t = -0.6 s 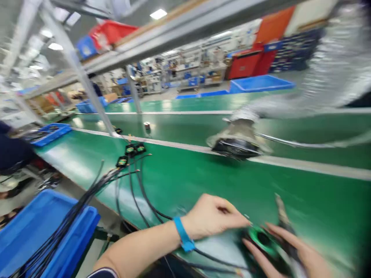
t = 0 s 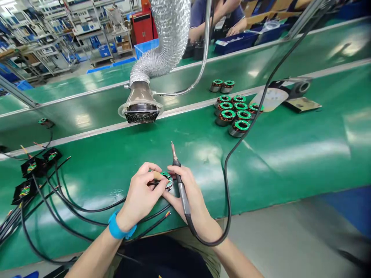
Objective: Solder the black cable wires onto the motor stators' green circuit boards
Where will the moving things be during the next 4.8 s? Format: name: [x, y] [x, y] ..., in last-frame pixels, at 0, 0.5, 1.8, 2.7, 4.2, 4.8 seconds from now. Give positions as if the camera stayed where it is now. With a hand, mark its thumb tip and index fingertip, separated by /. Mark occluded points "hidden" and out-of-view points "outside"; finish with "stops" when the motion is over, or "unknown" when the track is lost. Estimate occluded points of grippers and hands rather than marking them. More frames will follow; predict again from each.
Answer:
soldering iron: [183, 193] [236, 223] [233, 202] [237, 202] [234, 208] [232, 126]
motor stator with green circuit board: [240, 128] [240, 128] [240, 128] [240, 128] [240, 128] [243, 116]
black cable with black connector housing: [84, 210] [92, 204] [93, 201] [96, 199] [95, 200] [85, 207]
right hand: [163, 186]/[169, 168] [220, 203]/[201, 205] [214, 183]/[199, 191] [215, 183]/[200, 191] [215, 188]/[200, 189] [228, 125]/[224, 114]

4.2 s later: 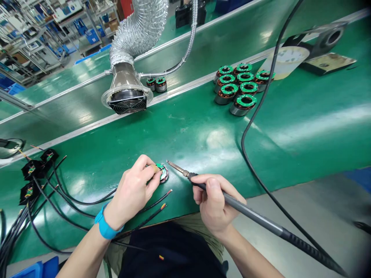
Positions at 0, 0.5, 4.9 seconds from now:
soldering iron: [227, 198] [229, 105] hidden
motor stator with green circuit board: [162, 173] [157, 177] outside
motor stator with green circuit board: [243, 104] [242, 91] hidden
black cable with black connector housing: [80, 202] [49, 225] outside
left hand: [159, 172]/[159, 177] [157, 171]/[158, 176] [60, 227]/[76, 209]
right hand: [207, 179]/[191, 181] [224, 104]/[219, 92] unknown

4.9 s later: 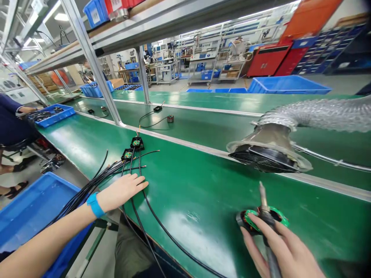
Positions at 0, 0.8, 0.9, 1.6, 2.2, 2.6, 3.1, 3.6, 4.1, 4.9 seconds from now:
soldering iron: hidden [277, 257] [278, 256] [293, 262] outside outside outside outside outside [269, 274]
motor stator with green circuit board: hidden [257, 223] [257, 224] [271, 227] [260, 238] [261, 241] [261, 241] [261, 241] [261, 241] [256, 238]
black cable with black connector housing: [162, 227] [162, 227] [162, 227] [166, 188] [167, 190] [170, 192] [169, 189] [169, 192] [170, 190] [163, 185]
black cable with black connector housing: [134, 208] [172, 185] [185, 210] stops
left hand: [134, 187]/[147, 184] [173, 204]/[184, 207] [187, 244]/[203, 230] [241, 239]/[238, 236] [243, 249]/[237, 243] [245, 252]/[247, 262] [249, 253]/[240, 254] [240, 250]/[252, 252] [241, 243]/[243, 252] [228, 223]/[226, 229]

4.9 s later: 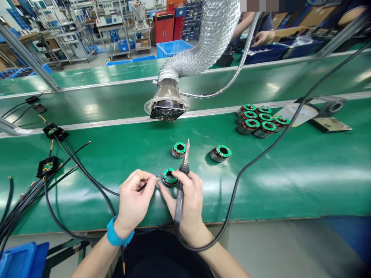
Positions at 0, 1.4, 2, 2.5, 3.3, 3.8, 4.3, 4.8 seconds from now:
soldering iron: [180, 195] [218, 226] [218, 225] [224, 225] [221, 220] [223, 218] [224, 225] [229, 222]
black cable with black connector housing: [99, 184] [101, 180] [102, 181] [103, 180] [103, 178] stops
left hand: [155, 179]/[156, 184] [161, 182]/[162, 183] [161, 181]/[162, 183] [160, 181]/[163, 183] [163, 181]/[163, 183] [164, 181]/[165, 184] stops
right hand: [164, 181]/[170, 174] [201, 208]/[190, 210] [202, 208]/[191, 209] [210, 208]/[197, 208] [204, 204]/[193, 204] [205, 202]/[193, 203] [206, 207]/[194, 211] [215, 204]/[199, 207]

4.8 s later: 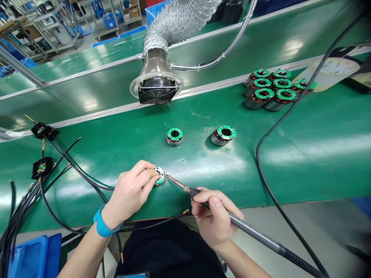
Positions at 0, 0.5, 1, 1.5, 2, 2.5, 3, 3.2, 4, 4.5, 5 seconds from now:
soldering iron: [227, 216] [226, 214] [226, 214] [221, 215] [226, 214] [223, 214] [228, 218] [229, 219] [221, 228] [226, 229] [182, 196]
right hand: [211, 196]/[194, 200] [209, 196]/[192, 199] [212, 197]/[195, 201] [204, 196]/[189, 201] [210, 196]/[194, 200] [206, 195]/[190, 201] [212, 198]/[195, 203] [213, 200]/[196, 203] [202, 209]/[189, 212] [209, 210]/[194, 212] [162, 187]/[165, 169]

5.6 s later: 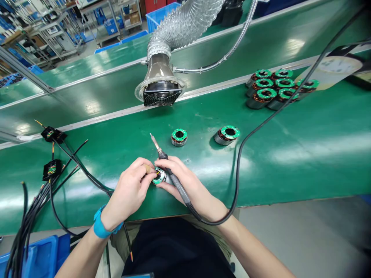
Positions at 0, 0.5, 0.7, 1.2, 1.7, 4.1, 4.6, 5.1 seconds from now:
soldering iron: [176, 181] [219, 213] [217, 217] [219, 214] [213, 203] [178, 169] [193, 162] hidden
motor stator with green circuit board: [159, 175] [160, 175] [159, 176] [159, 175] [159, 177] [105, 106] stops
motor stator with green circuit board: [179, 137] [179, 137] [179, 137] [179, 137] [179, 137] [170, 157] [186, 168] hidden
black cable with black connector housing: [93, 178] [94, 178] [93, 179] [94, 179] [94, 179] [95, 152] stops
black cable with black connector housing: [100, 186] [100, 186] [100, 186] [100, 186] [100, 186] hidden [108, 178] [108, 185]
right hand: [159, 182]/[155, 163] [198, 192]/[188, 194] [198, 200]/[187, 202] [200, 196]/[188, 198] [197, 185]/[185, 184] [175, 161]/[162, 152] [182, 173]/[182, 156] unknown

